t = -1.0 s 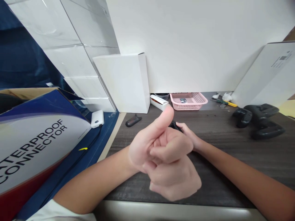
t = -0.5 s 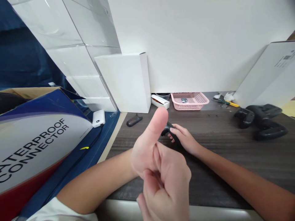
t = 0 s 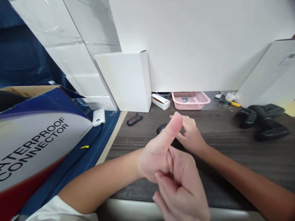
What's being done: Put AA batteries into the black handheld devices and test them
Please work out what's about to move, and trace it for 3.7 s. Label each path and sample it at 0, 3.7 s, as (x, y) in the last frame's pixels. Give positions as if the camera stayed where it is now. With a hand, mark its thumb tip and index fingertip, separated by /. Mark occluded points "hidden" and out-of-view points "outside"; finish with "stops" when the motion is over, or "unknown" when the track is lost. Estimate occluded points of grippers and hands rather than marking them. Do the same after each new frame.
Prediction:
left hand: (171, 114)/(175, 154) (172, 122)/(180, 185)
right hand: (172, 127)/(171, 118) (187, 133)/(183, 126)

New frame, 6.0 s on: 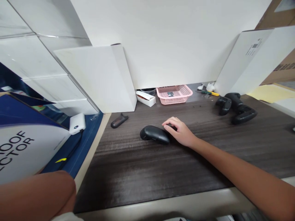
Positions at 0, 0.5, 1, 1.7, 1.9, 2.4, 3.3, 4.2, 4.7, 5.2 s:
black handheld lint remover: (155, 134) (155, 134) (156, 133) (155, 136) (150, 131) (151, 132) (150, 133) (153, 134) (144, 125) (141, 123)
black battery cover: (163, 137) (163, 137) (164, 135) (167, 135) (171, 126) (173, 130) (169, 131) stops
orange and blue AA battery: hidden hidden hidden hidden (153, 128) (155, 129) (157, 127) (161, 129) (159, 120) (159, 120)
orange and blue AA battery: hidden hidden hidden (159, 138) (156, 130) (157, 132) (164, 129) (166, 130) (154, 121) (154, 121)
right hand: (166, 126)/(163, 128) (165, 127)/(163, 128) (159, 145)/(160, 134) (160, 135)/(162, 138) (164, 125)/(164, 123) (166, 130)/(160, 123) (160, 131)/(161, 126) (161, 132)/(161, 123) (165, 127)/(168, 126) (166, 136)/(169, 127)

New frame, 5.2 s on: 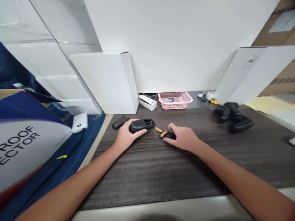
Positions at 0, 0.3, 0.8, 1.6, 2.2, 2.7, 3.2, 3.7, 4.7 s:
black handheld lint remover: (142, 125) (144, 127) (142, 126) (149, 132) (152, 136) (153, 137) (152, 136) (150, 134) (156, 149)
black battery cover: (170, 137) (168, 139) (158, 148) (166, 127) (161, 137) (162, 137) (161, 137) (158, 134) (163, 153)
round black-rimmed metal mesh cap: hidden hidden (135, 134) hidden hidden hidden hidden hidden (144, 154)
left hand: (146, 130)/(140, 122) (145, 129)/(141, 124) (136, 121)/(143, 131) (147, 133)/(146, 130) (152, 143)/(150, 133) (152, 143)/(149, 133) (151, 141)/(150, 134) (149, 135)/(149, 135) (148, 149)/(156, 140)
right hand: (166, 139)/(170, 131) (168, 137)/(168, 132) (164, 153)/(160, 141) (166, 131)/(169, 130) (161, 144)/(165, 134) (162, 142)/(165, 134) (162, 141)/(159, 133) (162, 143)/(157, 130) (173, 163)/(152, 134)

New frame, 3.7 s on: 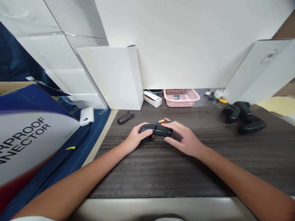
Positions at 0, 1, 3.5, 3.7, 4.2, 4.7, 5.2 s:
black handheld lint remover: (155, 130) (160, 145) hidden (136, 200) (164, 151) (163, 133) (164, 133)
black battery cover: (163, 131) (168, 149) hidden (124, 216) (176, 156) hidden hidden
round black-rimmed metal mesh cap: hidden (149, 150) hidden hidden (152, 154) (152, 131) (153, 130)
left hand: (154, 131)/(153, 131) (153, 145)/(160, 137) unknown
right hand: (166, 139)/(162, 127) (179, 160)/(157, 130) (166, 151)/(157, 148) (166, 150)/(161, 155) (172, 134)/(162, 140) (168, 129)/(163, 135) (169, 131)/(163, 140)

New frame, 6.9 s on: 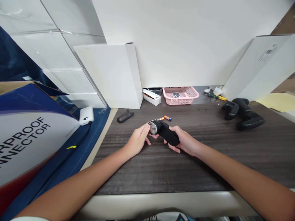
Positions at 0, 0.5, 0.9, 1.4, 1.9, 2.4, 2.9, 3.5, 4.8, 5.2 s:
black handheld lint remover: (165, 131) (164, 131) (159, 127) (161, 135) (162, 128) (158, 127) (157, 130) (159, 128) (161, 124) (159, 126)
black battery cover: hidden hidden hidden (170, 139) (173, 131) hidden hidden hidden hidden hidden
round black-rimmed metal mesh cap: (153, 128) (152, 128) (150, 129) (149, 137) (149, 133) (147, 131) (147, 129) (148, 126) (149, 122) (143, 125)
left hand: (152, 126)/(157, 127) (155, 128)/(158, 124) (154, 129)/(154, 122) (161, 144)/(155, 135) (154, 139)/(156, 138) (144, 121)/(153, 129) (147, 122)/(151, 128) (148, 121)/(151, 130) (146, 121)/(152, 122) (141, 116)/(146, 132)
right hand: (169, 128)/(162, 138) (169, 128)/(162, 138) (167, 131)/(162, 126) (166, 142)/(161, 127) (169, 135)/(164, 124) (167, 133)/(162, 122) (159, 146)/(158, 126) (161, 139)/(159, 126) (163, 135)/(162, 120) (163, 137)/(162, 120)

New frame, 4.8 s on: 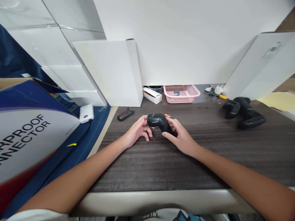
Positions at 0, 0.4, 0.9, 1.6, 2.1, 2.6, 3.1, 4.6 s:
black handheld lint remover: (161, 122) (160, 124) (173, 124) (176, 125) (170, 132) (168, 135) (170, 126) (166, 130)
round black-rimmed metal mesh cap: (149, 120) (143, 124) (147, 128) (151, 130) (151, 133) (145, 131) (142, 130) (144, 127)
left hand: (147, 119)/(152, 121) (142, 114)/(147, 130) (145, 118)/(152, 135) (151, 125)/(153, 132) (153, 129)/(154, 132) (146, 122)/(154, 132) (149, 122)/(148, 126) (154, 124)/(151, 126)
right hand: (164, 134)/(163, 118) (164, 135)/(163, 118) (178, 122)/(164, 126) (183, 128)/(174, 129) (183, 141)/(170, 126) (180, 142)/(168, 127) (174, 124)/(171, 131) (169, 129)/(167, 134)

